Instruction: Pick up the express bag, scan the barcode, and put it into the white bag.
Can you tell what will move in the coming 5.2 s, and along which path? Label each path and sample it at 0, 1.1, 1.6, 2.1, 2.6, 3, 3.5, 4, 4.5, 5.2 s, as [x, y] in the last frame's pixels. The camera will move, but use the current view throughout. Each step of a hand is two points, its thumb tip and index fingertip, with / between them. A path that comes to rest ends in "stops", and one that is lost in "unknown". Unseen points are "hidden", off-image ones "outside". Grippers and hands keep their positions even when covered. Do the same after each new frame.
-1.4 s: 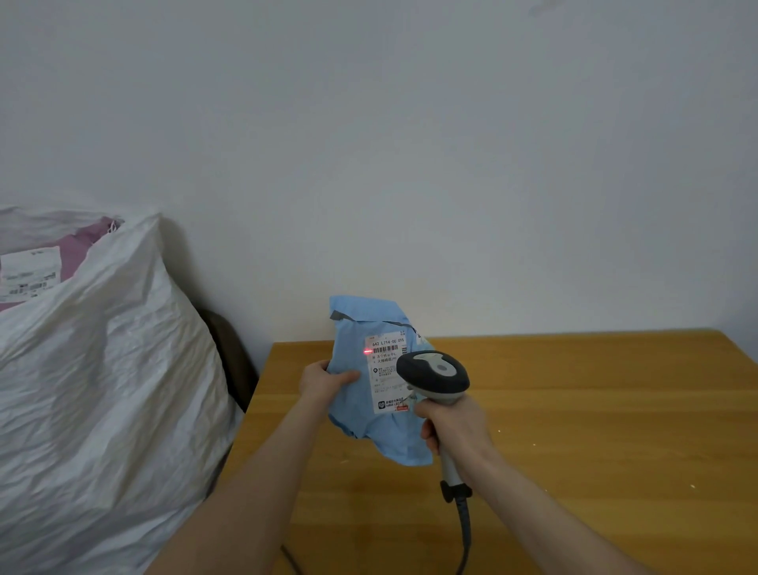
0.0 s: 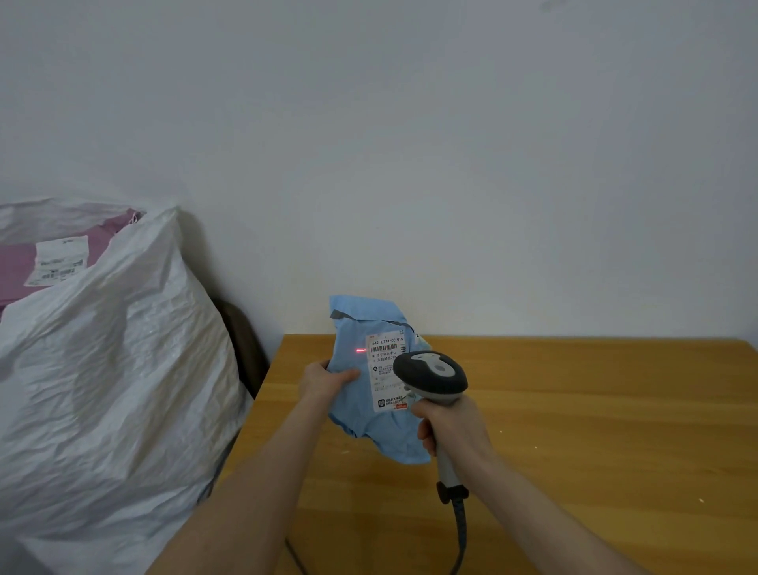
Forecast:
light blue express bag: [375, 376] [174, 226] outside outside [9, 288] outside outside outside outside hidden
gray and black barcode scanner: [438, 409] [238, 257] outside [1, 243] [7, 254] [55, 245] [126, 268] [104, 254] [190, 282] [281, 462]
large white woven sack: [118, 391] [118, 391] [118, 391] [118, 391] [118, 391] [118, 391] [136, 376] [127, 382] [118, 375] [118, 375]
pink express bag: [57, 261] [57, 261] [57, 261] [57, 261] [57, 261] [48, 271] [13, 263] outside hidden hidden
left hand: [360, 371]/[343, 365] [115, 219]/[92, 216] outside outside outside outside [39, 276]/[31, 278] outside [98, 257]/[109, 250] [242, 407]/[246, 399]
right hand: [413, 414]/[414, 418] [199, 246]/[210, 259] outside outside outside [21, 226]/[39, 231] [92, 253]/[107, 259] [58, 234]/[78, 240] [155, 256]/[173, 271] [266, 443]/[262, 452]

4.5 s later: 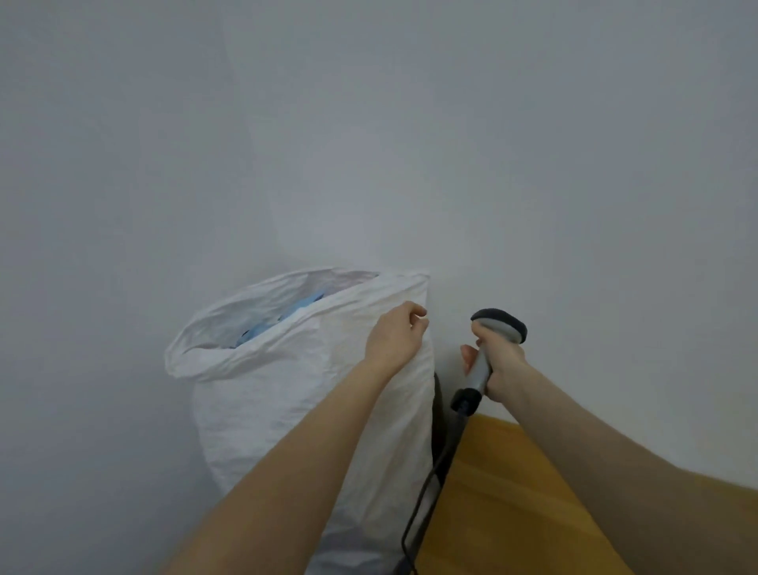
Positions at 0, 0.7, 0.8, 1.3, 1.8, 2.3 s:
gray and black barcode scanner: [488, 353] outside outside outside outside outside
left hand: [423, 318]/[424, 312] [478, 490]/[475, 480] [497, 507]/[494, 496] [630, 555]/[622, 541] [631, 561]/[620, 547] [610, 559]/[601, 549]
right hand: [465, 324]/[470, 339] [521, 547]/[516, 556] outside outside outside outside

